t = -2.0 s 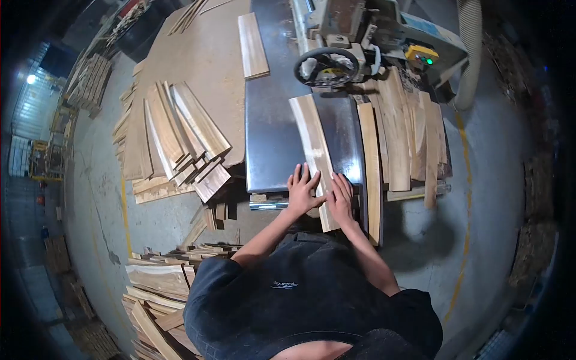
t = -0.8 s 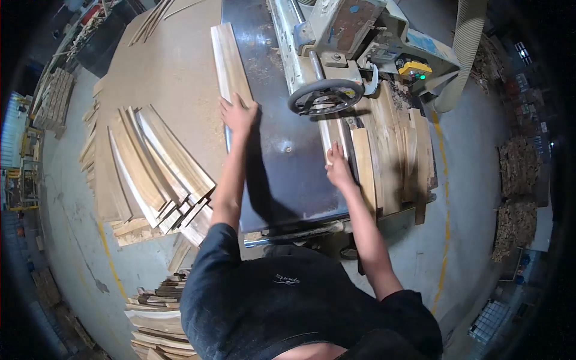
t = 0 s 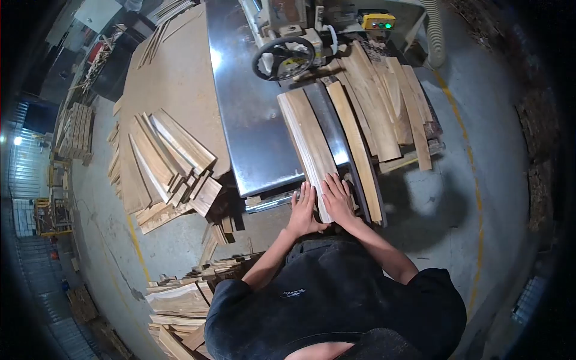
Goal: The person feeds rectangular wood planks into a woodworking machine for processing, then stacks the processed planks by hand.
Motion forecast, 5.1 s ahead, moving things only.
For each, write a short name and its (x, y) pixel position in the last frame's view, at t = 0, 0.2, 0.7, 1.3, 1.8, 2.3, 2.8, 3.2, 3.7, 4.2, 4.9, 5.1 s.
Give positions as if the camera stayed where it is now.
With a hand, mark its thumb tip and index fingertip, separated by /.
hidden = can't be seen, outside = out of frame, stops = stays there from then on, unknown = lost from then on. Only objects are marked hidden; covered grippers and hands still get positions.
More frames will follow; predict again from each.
wide pale wood plank: (308, 148) (326, 140) (308, 112) (283, 95) (278, 88) hidden hidden hidden hidden hidden hidden hidden
narrow tan wood plank: (154, 150) (154, 150) (154, 150) (154, 150) (154, 150) (154, 150) (150, 148) (152, 147) (150, 149) (150, 148) (320, 122) (323, 121)
left hand: (327, 224)/(310, 185) (329, 205)/(317, 165) (318, 163)/(303, 125) (303, 141)/(292, 125) (300, 145)/(296, 135) (222, 129)/(218, 122) (166, 155)/(154, 156) (171, 156)/(161, 158) (169, 156)/(156, 163) (174, 158)/(168, 165) (331, 167)/(326, 154) (335, 142)/(327, 130)
right hand: (324, 197)/(324, 182) (333, 201)/(335, 186) (322, 163)/(324, 151) (312, 123)/(310, 112) (303, 107)/(303, 97) (313, 143)/(311, 139) (314, 143)/(312, 138) (316, 144)/(314, 139) (316, 145)/(314, 139) (316, 146)/(314, 141) (329, 176)/(329, 162) (332, 184)/(339, 164)

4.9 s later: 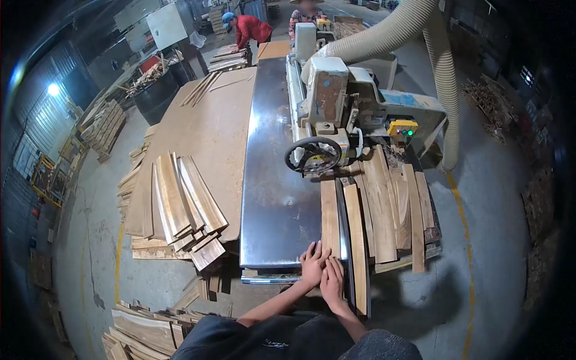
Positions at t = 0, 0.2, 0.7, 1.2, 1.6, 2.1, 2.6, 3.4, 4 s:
narrow tan wood plank: (330, 219) (333, 218) (332, 199) (330, 188) hidden hidden hidden hidden hidden
golden wood plank: (171, 193) (171, 193) (171, 193) (168, 187) (192, 203) (313, 237) (327, 214) (316, 188) hidden
streaked wood plank: hidden hidden hidden hidden (172, 199) (172, 199) (172, 199) (173, 198) (310, 238)
left hand: (330, 261)/(329, 249) (339, 239)/(335, 228) (331, 197)/(328, 188) (188, 198)/(177, 201) (215, 239)/(201, 231) (315, 277)/(309, 259) (333, 230)/(323, 213) (192, 207)/(183, 201) (316, 263)/(310, 252)
right hand: (326, 269)/(330, 257) (327, 276)/(339, 260) (328, 236)/(331, 220) (329, 205)/(327, 193) (319, 232)/(318, 224) (318, 279)/(319, 270) (315, 266)/(329, 248) (313, 204)/(321, 192) (318, 268)/(319, 261)

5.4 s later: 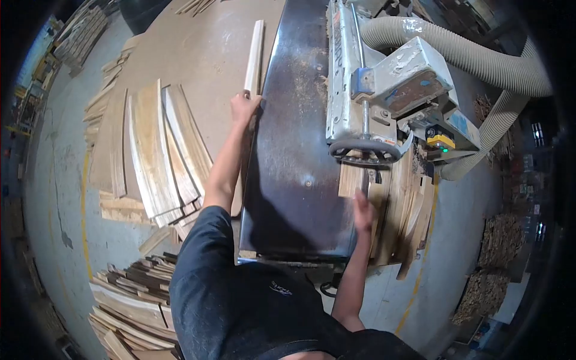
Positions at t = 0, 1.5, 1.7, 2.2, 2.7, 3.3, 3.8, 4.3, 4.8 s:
narrow whitish wood strip: (255, 59) (306, 212) (305, 211) (300, 217) (354, 222) (355, 184) (354, 180) hidden hidden
long yellowish wood strip: (378, 209) (301, 216) (302, 216) (313, 226) (362, 237) (360, 227) (371, 214) (369, 219) (364, 225)
wide white-edged wood plank: (151, 151) (151, 151) (151, 151) (151, 151) (151, 151) (151, 151) (151, 151) (162, 159) (306, 224)
left hand: (258, 99)/(247, 95) (304, 275)/(298, 247) (304, 275)/(297, 246) (289, 246)/(279, 230) (351, 246)/(350, 231) (356, 200)/(362, 186) (240, 142)/(234, 135) (197, 196)/(166, 187) (311, 267)/(297, 251)
right hand: (355, 198)/(358, 190) (307, 233)/(307, 226) (306, 235)/(307, 225) (319, 247)/(326, 237) (375, 258)/(383, 250) (360, 259)/(367, 250) (363, 250)/(367, 244) (363, 253)/(367, 246) (360, 258)/(367, 250)

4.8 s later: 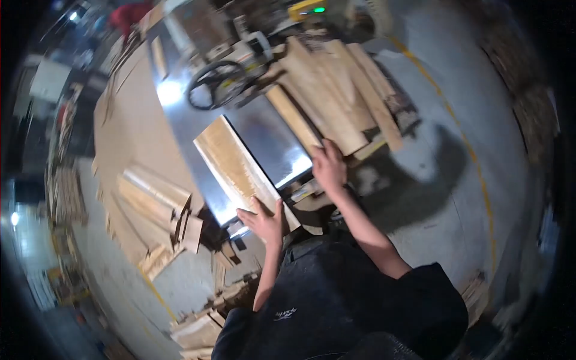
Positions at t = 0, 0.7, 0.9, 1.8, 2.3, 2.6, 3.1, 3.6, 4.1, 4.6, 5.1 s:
long yellowish wood strip: (301, 130) (311, 146) (311, 146) (311, 146) (311, 146) (311, 146) (302, 137) (296, 146) (275, 156) (281, 170) (287, 168)
wide white-edged wood plank: (239, 171) (259, 129) (252, 117) (243, 106) hidden hidden hidden hidden hidden hidden hidden
narrow golden wood strip: (159, 56) (159, 56) (159, 56) (172, 99) (212, 192) (259, 196) (334, 161) (321, 179) (276, 167) (280, 179) (268, 179)
left hand: (277, 202)/(250, 197) (284, 136)/(262, 130) (271, 120)/(251, 117) (210, 139)/(208, 139) (272, 178)/(260, 175) (303, 183)/(288, 175) (315, 195)/(312, 195) (296, 200)/(287, 193) (293, 203)/(284, 191) (288, 205)/(284, 192) (269, 204)/(277, 194)
right hand: (316, 160)/(313, 148) (293, 189)/(292, 164) (274, 175)/(280, 149) (253, 137)/(252, 129) (296, 202)/(289, 191) (311, 219)/(309, 208) (337, 195)/(343, 180) (323, 193)/(325, 180) (296, 202)/(293, 195) (292, 203)/(291, 194) (305, 192)/(299, 192)

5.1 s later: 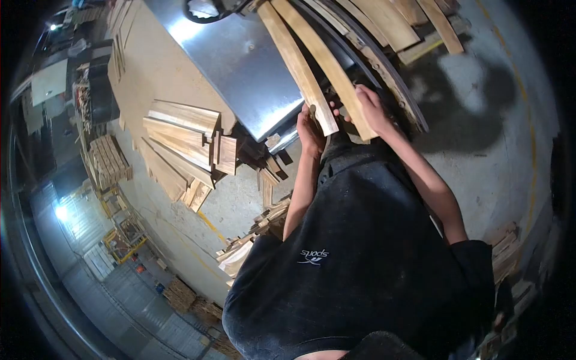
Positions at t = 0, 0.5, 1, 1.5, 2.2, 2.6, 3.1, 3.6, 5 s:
long yellowish wood strip: (328, 67) (341, 41) (343, 40) (349, 35) (353, 35) (356, 38) (357, 37) (355, 35) (222, 42)
narrow golden wood strip: (299, 67) (286, 68) (245, 85) (182, 90) (182, 47) (195, 25) (182, 16) outside outside
left hand: (310, 108)/(319, 97) (273, 117)/(287, 104) (239, 138)/(239, 125) (180, 136)/(186, 122) (170, 69)/(170, 65) (179, 51)/(174, 46) (157, 32)/(165, 27) (231, 22)/(216, 20) (234, 71)/(220, 64)
right hand: (353, 92)/(346, 93) (375, 78)/(369, 83) (374, 76)/(369, 83) (374, 74)/(370, 80) (375, 72)/(373, 78) (380, 76)/(379, 83) (383, 73)/(382, 82) (383, 71)/(382, 83) (226, 64)/(225, 62)

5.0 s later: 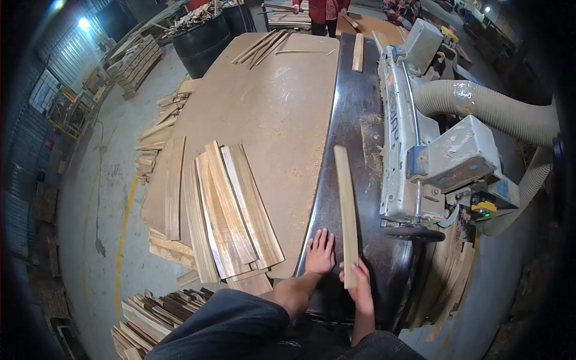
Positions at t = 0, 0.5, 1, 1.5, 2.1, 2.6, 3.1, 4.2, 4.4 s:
long yellowish wood strip: (347, 214) (350, 144) (365, 110) (346, 121) (346, 131) (356, 192) (383, 284) (408, 311) (408, 310)
narrow light wood plank: (229, 200) (229, 200) (229, 200) (229, 200) (229, 200) (229, 200) (224, 192) (370, 301) (387, 290)
left hand: (332, 252)/(332, 235) (333, 249)/(331, 235) (334, 249)/(332, 235) (331, 252)/(329, 236) (335, 251)/(331, 235) (330, 250)/(330, 241) (239, 228)/(217, 223) (358, 341)/(357, 321) (376, 323)/(373, 304)
right hand: (351, 267)/(348, 258) (351, 179)/(343, 177) (370, 115)/(364, 120) (333, 147)/(329, 150) (337, 162)/(333, 167) (355, 248)/(349, 251) (400, 348)/(396, 343) outside (363, 354)/(373, 343)

